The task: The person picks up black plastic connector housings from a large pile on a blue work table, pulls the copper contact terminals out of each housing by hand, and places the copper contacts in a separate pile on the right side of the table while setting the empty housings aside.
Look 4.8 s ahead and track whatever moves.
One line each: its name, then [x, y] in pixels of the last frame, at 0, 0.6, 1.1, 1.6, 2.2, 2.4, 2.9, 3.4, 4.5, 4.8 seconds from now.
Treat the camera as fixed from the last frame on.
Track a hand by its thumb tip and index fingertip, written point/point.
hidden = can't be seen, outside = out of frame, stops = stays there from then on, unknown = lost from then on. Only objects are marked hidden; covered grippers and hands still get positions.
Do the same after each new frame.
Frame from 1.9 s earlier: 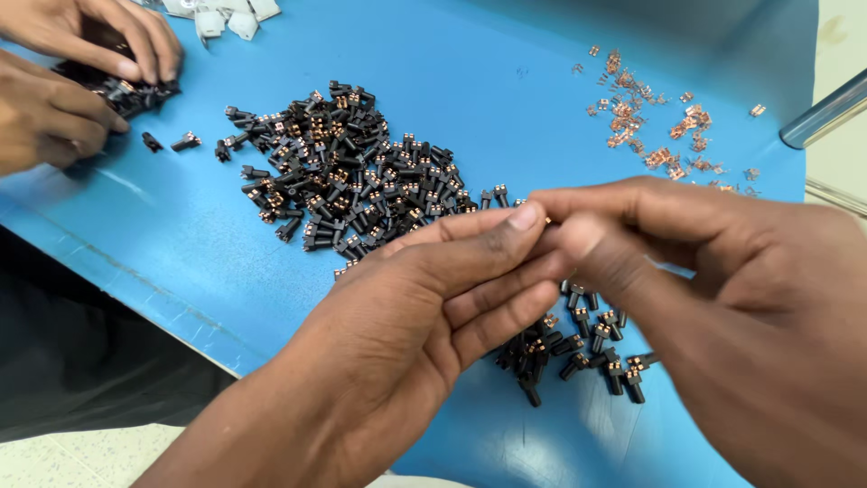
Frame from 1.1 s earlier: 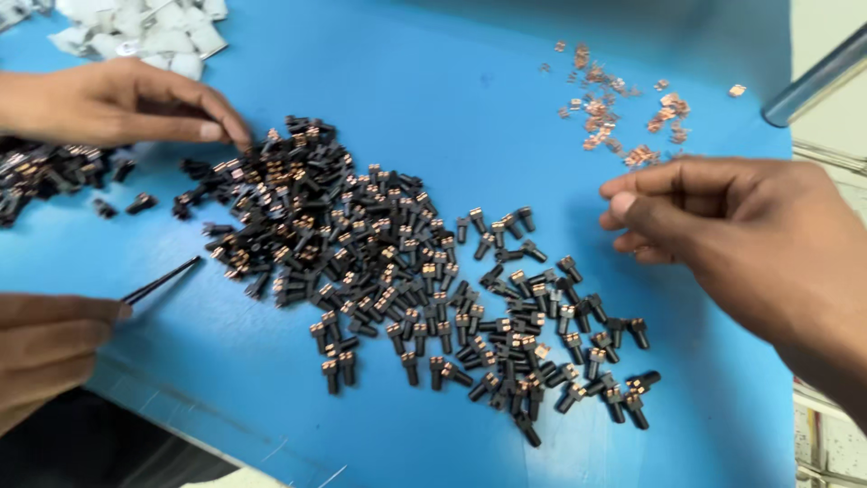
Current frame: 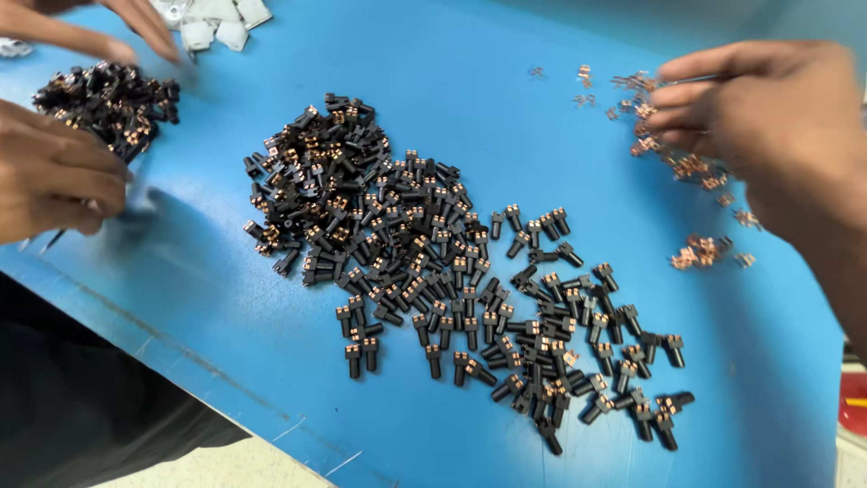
handful of black housings: hidden hidden hidden [511, 287] [525, 392] [509, 395] [467, 324] [508, 313] [494, 382] [489, 389]
black connector housing: hidden hidden hidden hidden [621, 284] [605, 289] [598, 239] hidden hidden hidden
copper contact: hidden hidden hidden [716, 273] [633, 269] hidden hidden hidden hidden hidden
copper contact: hidden hidden hidden hidden hidden hidden hidden hidden [622, 248] [625, 276]
left hand: [124, 228]/[125, 228] [174, 177]/[156, 168] [184, 184]/[175, 168] [517, 226]/[549, 224] [578, 264]/[612, 310] [559, 265]/[592, 313] [469, 280]/[488, 290] [508, 225]/[563, 257] [558, 267]/[613, 266] [569, 284]/[614, 293]
right hand: [699, 98]/[680, 81] [543, 77]/[548, 71] [693, 262]/[652, 271] [764, 256]/[709, 265] [679, 246]/[598, 265] [632, 249]/[587, 255] [614, 225]/[620, 216] [592, 84]/[600, 72] [679, 227]/[617, 241] [650, 240]/[591, 276]

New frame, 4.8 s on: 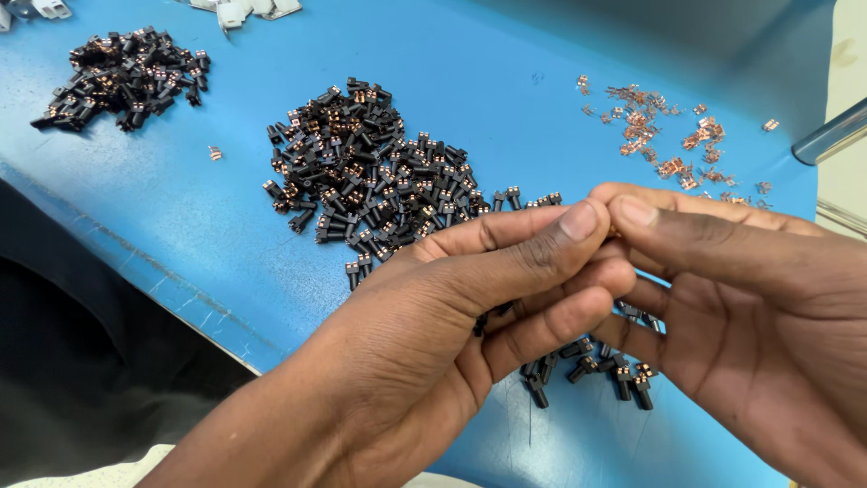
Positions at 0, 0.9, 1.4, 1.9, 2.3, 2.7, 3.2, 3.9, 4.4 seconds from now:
handful of black housings: [490, 317] [480, 274] [478, 277] hidden hidden hidden hidden hidden [462, 315]
black connector housing: [608, 233] [578, 217] stops
black connector housing: hidden hidden hidden hidden hidden hidden hidden [598, 254] [611, 218]
copper contact: [614, 230] [579, 211] stops
copper contact: hidden hidden hidden [644, 220] [620, 256] hidden hidden [598, 253] hidden
left hand: [567, 220]/[605, 235] [470, 216]/[507, 206] [516, 173]/[520, 221] [562, 228]/[600, 262] [587, 263]/[610, 283] [573, 301]/[579, 334] [552, 273]/[557, 331] [574, 263]/[582, 318] [480, 274]/[500, 263]
right hand: [636, 196]/[584, 233] [617, 166]/[626, 158] [612, 93]/[628, 90] [697, 200]/[646, 217] [643, 215]/[598, 250] [631, 266]/[604, 281] [604, 281]/[580, 265] [620, 277]/[601, 246] [622, 220]/[630, 214]

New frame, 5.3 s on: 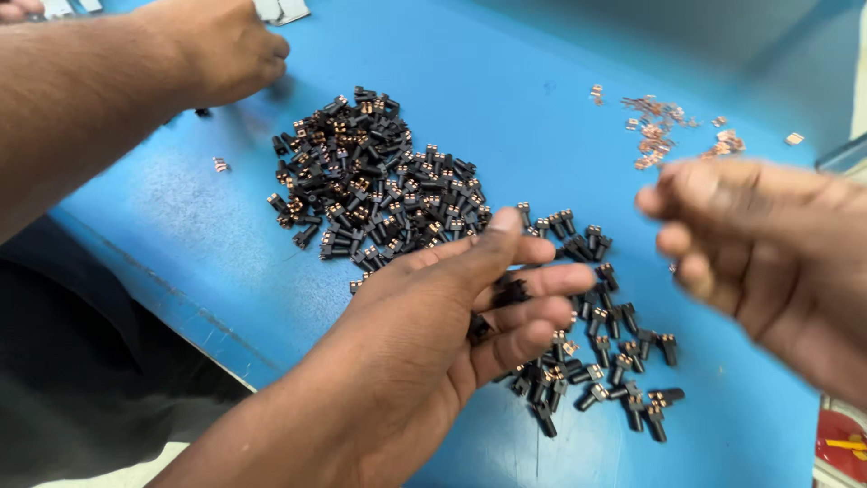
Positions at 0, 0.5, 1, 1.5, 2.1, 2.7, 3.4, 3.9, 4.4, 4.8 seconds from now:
handful of black housings: [493, 309] [513, 332] [537, 361] [517, 361] [502, 364] [498, 330] [494, 294] [509, 306] [514, 325] [509, 333]
black connector housing: hidden [541, 323] [624, 303] [613, 282] [593, 287] [560, 194] [549, 193] stops
black connector housing: hidden hidden hidden hidden hidden hidden hidden [585, 227] [601, 249] [605, 259]
copper contact: hidden [641, 274] [616, 266] [615, 264] hidden hidden hidden hidden hidden hidden
copper contact: hidden hidden hidden hidden hidden hidden hidden [641, 236] [612, 227] [615, 259]
left hand: [501, 218]/[544, 262] [505, 270]/[565, 281] [589, 252]/[600, 303] [589, 256]/[559, 314] [567, 246]/[544, 301] [514, 284]/[527, 261] [542, 215]/[558, 241] [545, 218]/[572, 243] [557, 228]/[592, 259] [569, 242]/[593, 284]
right hand: [702, 177]/[672, 197] [681, 261]/[645, 275] [672, 251]/[620, 261] [658, 240]/[610, 274] [609, 255]/[590, 245] [570, 185]/[570, 176] [662, 100]/[651, 85] [689, 221]/[649, 211] [677, 226]/[631, 205] [655, 247]/[645, 226]

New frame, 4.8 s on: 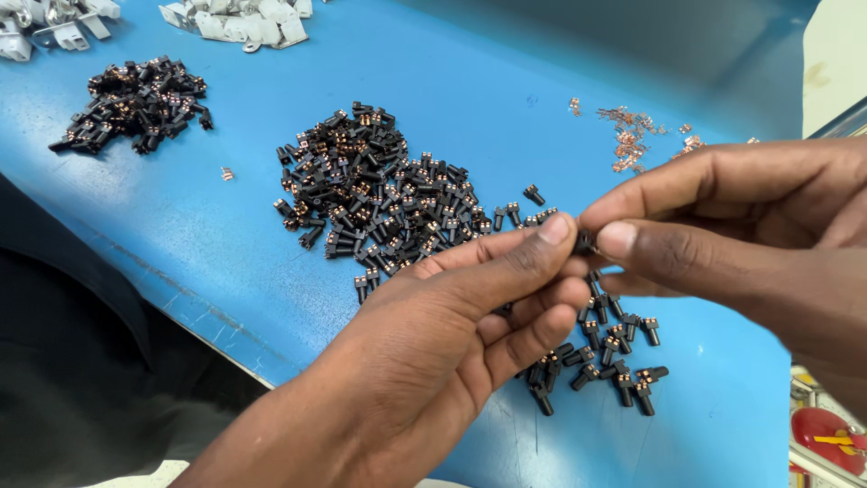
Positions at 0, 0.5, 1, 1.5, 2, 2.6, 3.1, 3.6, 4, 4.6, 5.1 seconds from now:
black connector housing: [585, 244] [543, 243] hidden hidden hidden hidden hidden hidden hidden hidden hidden
black connector housing: hidden hidden [497, 253] [523, 208] [569, 245] [587, 228] [545, 190] stops
handful of black housings: hidden hidden hidden hidden hidden hidden hidden hidden hidden [555, 167] [532, 284]
copper contact: hidden hidden hidden [598, 118] [579, 244] hidden hidden hidden hidden hidden hidden
left hand: [553, 225]/[576, 264] [520, 242]/[539, 258] [484, 213]/[530, 245] [504, 188]/[520, 220] [540, 218]/[564, 273] [575, 234]/[550, 302] [520, 65]/[475, 79] [459, 26]/[425, 37] [473, 2]/[439, 15] [529, 128]/[589, 108] [566, 199]/[592, 219]
right hand: [629, 233]/[619, 217] [558, 252]/[545, 228] [598, 137]/[602, 127] [622, 121]/[613, 124] [616, 230]/[598, 226] [601, 218]/[600, 221] [640, 174]/[629, 174] [659, 213]/[637, 212] [715, 214]/[688, 211] [716, 199]/[687, 198] [625, 257]/[628, 241]

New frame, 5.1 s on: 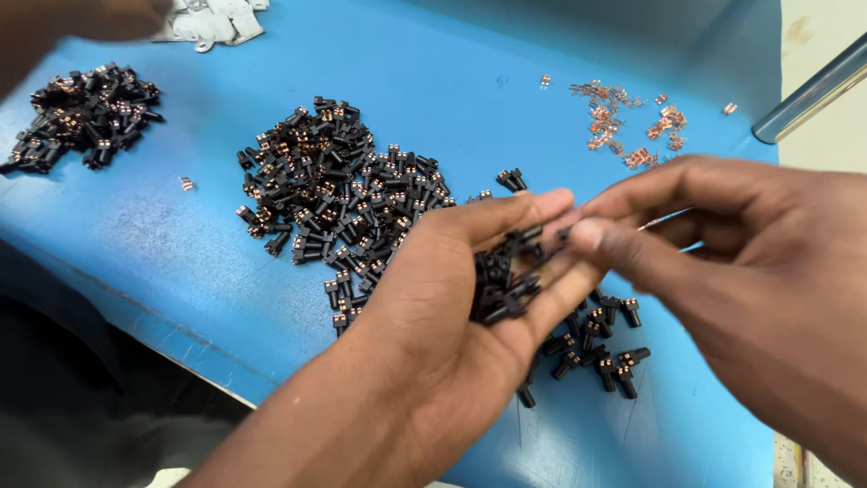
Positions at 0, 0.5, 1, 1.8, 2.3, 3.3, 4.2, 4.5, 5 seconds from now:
handful of black housings: [505, 278] [437, 311] [454, 290] [496, 329] [486, 327] [445, 298] [451, 285] [465, 304] [482, 318]
black connector housing: hidden [481, 231] [516, 230] [598, 225] [559, 233] hidden hidden hidden hidden
black connector housing: hidden hidden hidden hidden hidden hidden [490, 223] [527, 230] [565, 225]
copper contact: hidden hidden [584, 92] [614, 212] hidden hidden hidden hidden hidden
left hand: [532, 189]/[561, 206] [453, 218]/[474, 248] [489, 199]/[514, 219] [556, 212]/[603, 229] [528, 222]/[561, 230] [459, 243]/[487, 244] [474, 198]/[513, 203] [507, 206]/[536, 230] [528, 220]/[564, 246]
right hand: [599, 242]/[602, 225] [565, 83]/[587, 74] [600, 75]/[588, 93] [661, 193]/[597, 207] [582, 250]/[559, 221] [638, 51]/[608, 14] [575, 91]/[574, 86] [614, 211]/[611, 190] [620, 239]/[617, 203]

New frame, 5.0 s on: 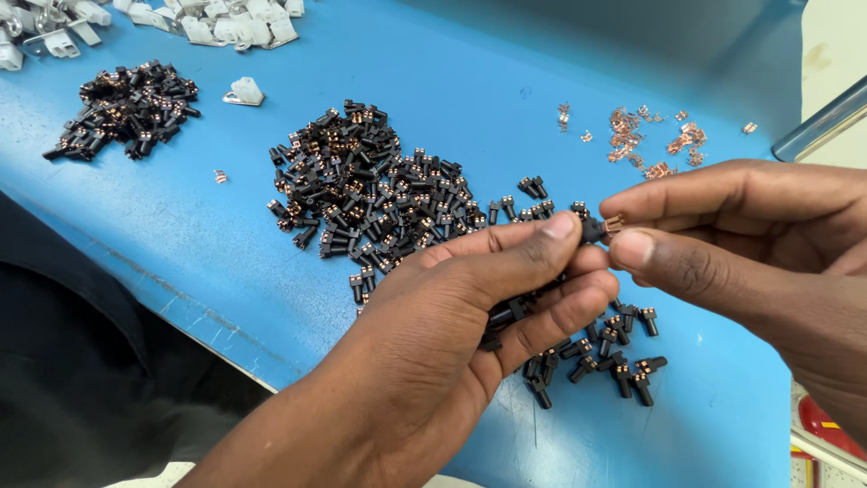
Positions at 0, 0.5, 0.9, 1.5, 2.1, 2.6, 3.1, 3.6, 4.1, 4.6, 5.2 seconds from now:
handful of black housings: [507, 316] [507, 313] [501, 323] [487, 309] [497, 297] [501, 337] [503, 328] [494, 302] [485, 305] [498, 319] [510, 328]
black connector housing: [591, 230] [590, 228] [569, 252] hidden hidden hidden hidden hidden hidden hidden hidden
black connector housing: hidden hidden hidden [542, 235] [569, 205] [587, 243] [586, 222] [585, 197] stops
black connector housing: hidden hidden hidden hidden hidden hidden hidden [534, 248] [543, 247] [569, 223] [602, 239]
copper contact: [587, 136] [587, 136] [587, 136] [585, 136] [586, 210] hidden hidden hidden hidden hidden hidden
copper contact: hidden hidden hidden hidden hidden hidden hidden hidden hidden [592, 245] [623, 246]
left hand: [556, 223]/[588, 251] [561, 216]/[597, 250] [552, 240]/[561, 261] [516, 224]/[538, 250] [536, 202]/[563, 211] [562, 233]/[588, 249] [519, 244]/[551, 273] [498, 227]/[556, 247] [524, 208]/[551, 228] [527, 209]/[548, 228] [567, 214]/[593, 245]
right hand: [642, 248]/[639, 214] [629, 236]/[621, 213] [602, 247]/[598, 226] [596, 131]/[609, 122] [636, 199]/[614, 191] [628, 233]/[608, 232] [613, 224]/[622, 229] [562, 125]/[589, 125] [631, 151]/[614, 164] [635, 237]/[595, 237] [663, 215]/[620, 230]

